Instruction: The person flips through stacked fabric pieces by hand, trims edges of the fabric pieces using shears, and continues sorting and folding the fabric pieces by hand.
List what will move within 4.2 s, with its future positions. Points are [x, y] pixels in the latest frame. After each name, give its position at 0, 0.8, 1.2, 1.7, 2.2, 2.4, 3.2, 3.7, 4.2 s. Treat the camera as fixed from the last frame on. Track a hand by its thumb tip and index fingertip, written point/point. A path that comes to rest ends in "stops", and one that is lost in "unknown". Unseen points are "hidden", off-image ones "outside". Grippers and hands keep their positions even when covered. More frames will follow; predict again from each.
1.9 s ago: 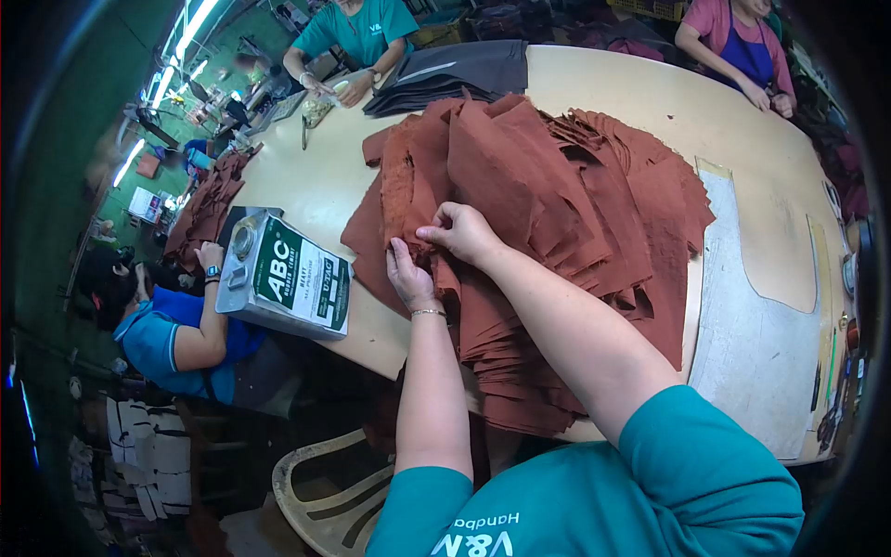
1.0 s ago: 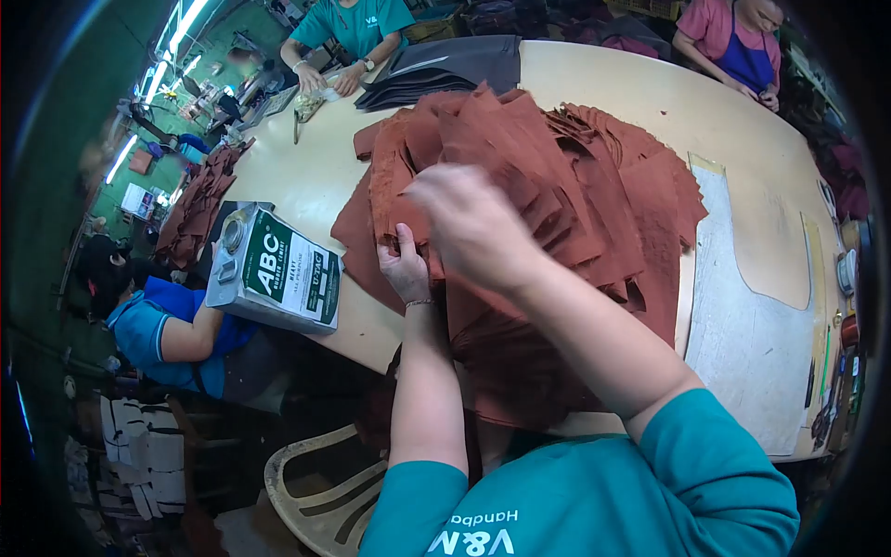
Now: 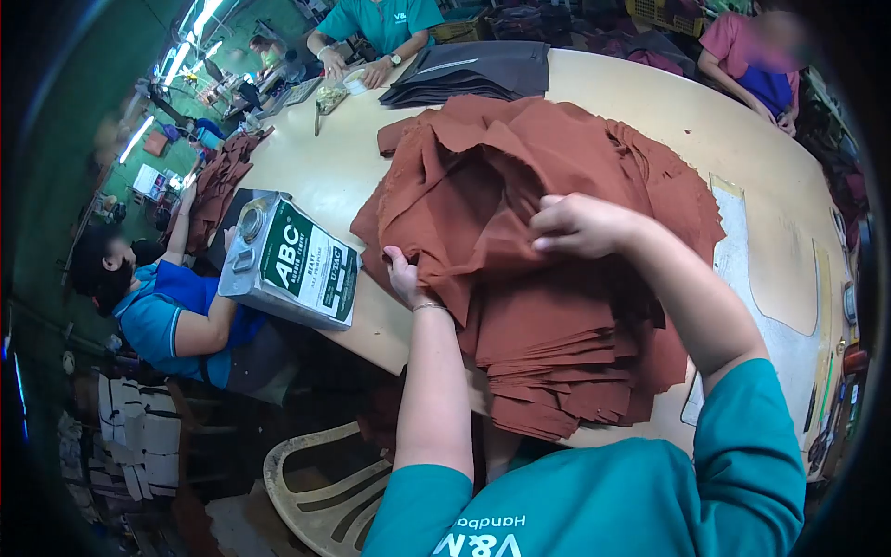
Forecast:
left hand: [385, 245]/[405, 235] [409, 230]/[410, 220] [436, 219]/[431, 220] [408, 221]/[407, 215] [424, 226]/[421, 217] [432, 227]/[426, 217] [435, 222]/[428, 215] [405, 221]/[403, 227] [409, 218]/[413, 209]
right hand: [540, 250]/[548, 242] [449, 214]/[446, 204] [475, 251]/[476, 245] [560, 295]/[545, 291] [424, 197]/[461, 207] [418, 205]/[458, 212] [461, 204]/[456, 194] [491, 258]/[485, 258] [437, 212]/[436, 204]

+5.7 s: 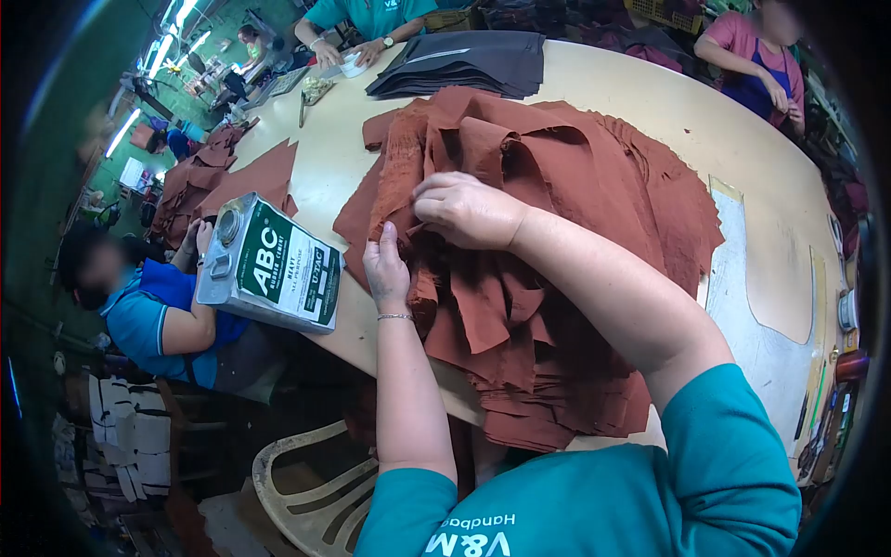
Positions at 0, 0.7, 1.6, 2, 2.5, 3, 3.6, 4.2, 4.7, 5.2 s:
stack of rust-brown fabric pieces: [473, 230] [476, 223] [478, 219] [466, 225] [482, 224] [532, 227] [564, 230] [579, 249] [567, 251] [564, 246]
left hand: [385, 220]/[401, 223] [393, 220]/[402, 213] [389, 206]/[400, 204] [398, 223]/[400, 209] [389, 222]/[399, 223] [446, 222]/[458, 215] [502, 230]/[496, 213] [526, 244]/[539, 237] [531, 241]/[532, 228] [522, 234]/[520, 223]
right hand: [432, 227]/[427, 215] [422, 209]/[420, 195] [473, 299]/[504, 275] [429, 235]/[404, 201] [601, 264]/[615, 217] [517, 272]/[521, 259] [561, 239]/[554, 222] [559, 256]/[584, 260] [554, 231]/[557, 245] [582, 228]/[577, 225]

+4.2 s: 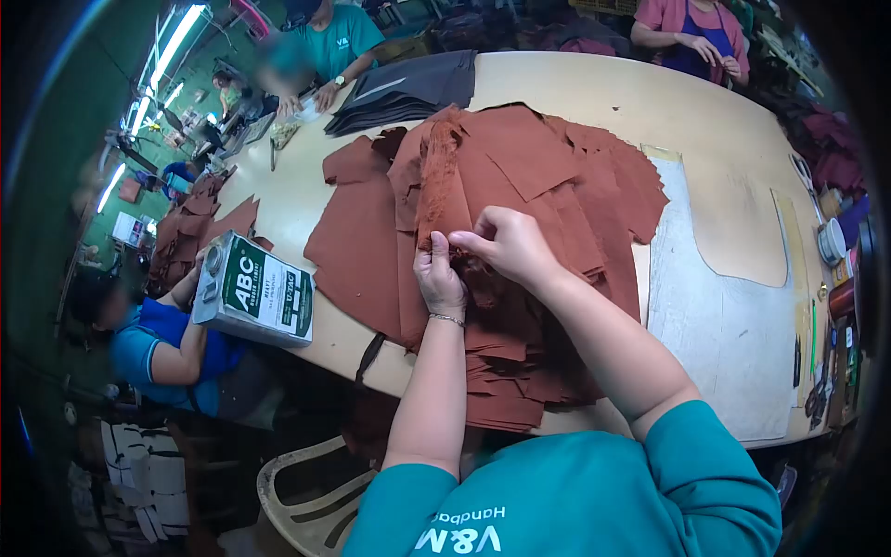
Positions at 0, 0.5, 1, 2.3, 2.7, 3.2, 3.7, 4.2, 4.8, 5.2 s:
stack of rust-brown fabric pieces: [480, 230] [475, 235] [478, 233] [483, 240] [479, 243] [505, 233] [509, 233] [487, 241] [472, 242] [466, 251]
large metal shears: [819, 387] [819, 387] [819, 387] [819, 387] [819, 387] [819, 387] [823, 378] [823, 381] [574, 367] [551, 352]
left hand: [433, 234]/[448, 228] [438, 232]/[443, 222] [431, 227]/[435, 221] [438, 230]/[439, 222] [447, 232]/[444, 222] [447, 230]/[447, 233] [453, 236]/[431, 227] [435, 230]/[437, 224] stops
right hand: [457, 238]/[485, 238] [458, 220]/[466, 232] [493, 214]/[492, 213] [515, 312]/[528, 300] [475, 264]/[487, 259] [574, 285]/[587, 286] [820, 391]/[820, 397] [824, 378]/[822, 382] [561, 438]/[608, 415] [537, 418]/[589, 409]

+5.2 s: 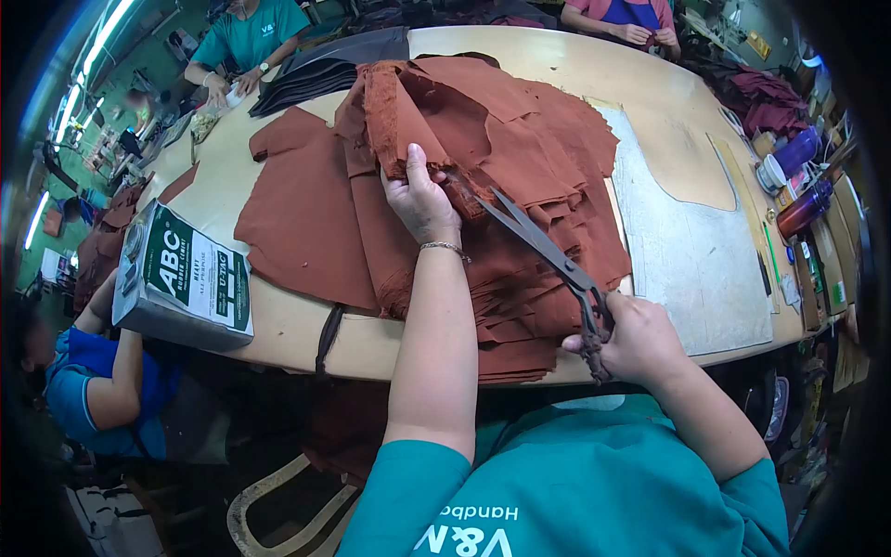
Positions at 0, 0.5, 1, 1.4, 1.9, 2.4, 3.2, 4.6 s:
large metal shears: [564, 267] [541, 253] [545, 263] [566, 263] [539, 253] [535, 258] [520, 254] [524, 255]
right hand: [568, 347]/[615, 326] [541, 331]/[598, 310] [541, 336]/[593, 335] [563, 321]/[604, 327] [538, 329]/[588, 316] [530, 325]/[575, 317] [506, 324]/[554, 307] [515, 329]/[559, 312]

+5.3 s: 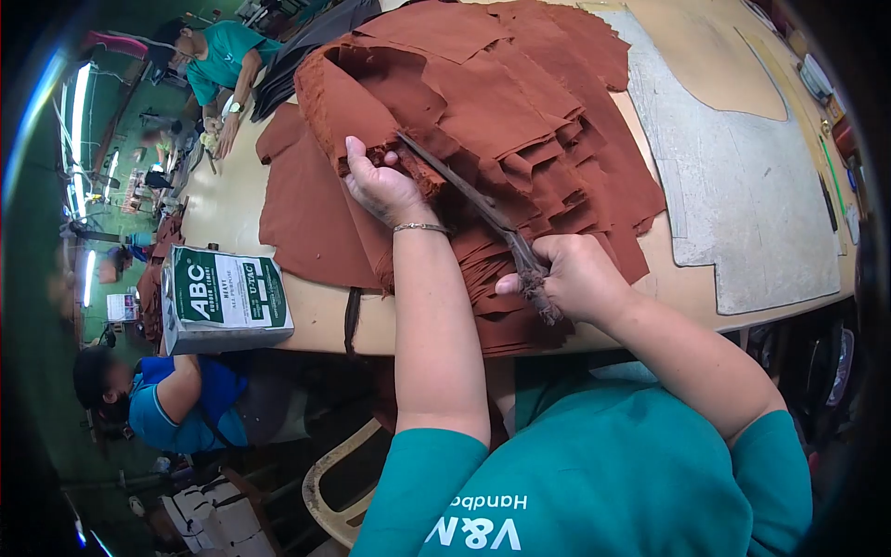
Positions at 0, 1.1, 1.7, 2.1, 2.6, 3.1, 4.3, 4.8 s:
stack of rust-brown fabric pieces: [415, 142] [413, 139] [391, 138] stops
large metal shears: [501, 227] [509, 211] [814, 186] [808, 201] stops
left hand: [344, 137]/[367, 137] [347, 141]/[363, 133] [334, 152]/[342, 149] [337, 146]/[348, 148] [343, 148]/[347, 142] [338, 148]/[342, 142] [344, 134]/[344, 125] [347, 133]/[345, 125]
right hand: [502, 292]/[548, 281] [507, 276]/[546, 272] [802, 200]/[813, 216] [794, 171]/[801, 142] [434, 135]/[422, 136] [821, 362]/[836, 342] [376, 111]/[390, 120] [388, 104]/[384, 119]

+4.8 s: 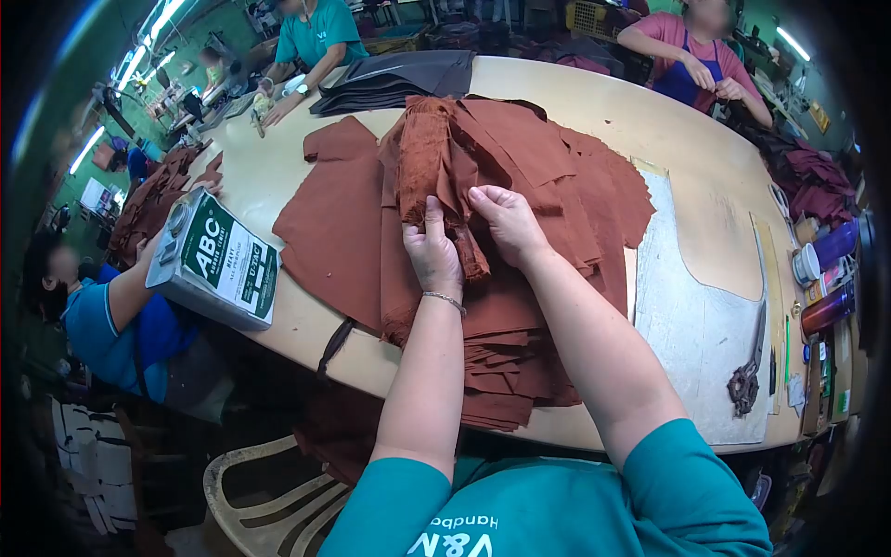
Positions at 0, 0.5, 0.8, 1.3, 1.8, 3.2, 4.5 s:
left hand: [432, 198]/[427, 187] [452, 196]/[438, 190] [450, 198]/[420, 186] [473, 207]/[465, 196] [456, 188]/[462, 197] [443, 200]/[449, 210] [444, 206]/[445, 193]
right hand: [469, 191]/[459, 200] [469, 203]/[471, 210] [467, 205]/[477, 206] [479, 204]/[487, 214] [474, 208]/[476, 206] [486, 249]/[480, 259] [482, 192]/[491, 191]

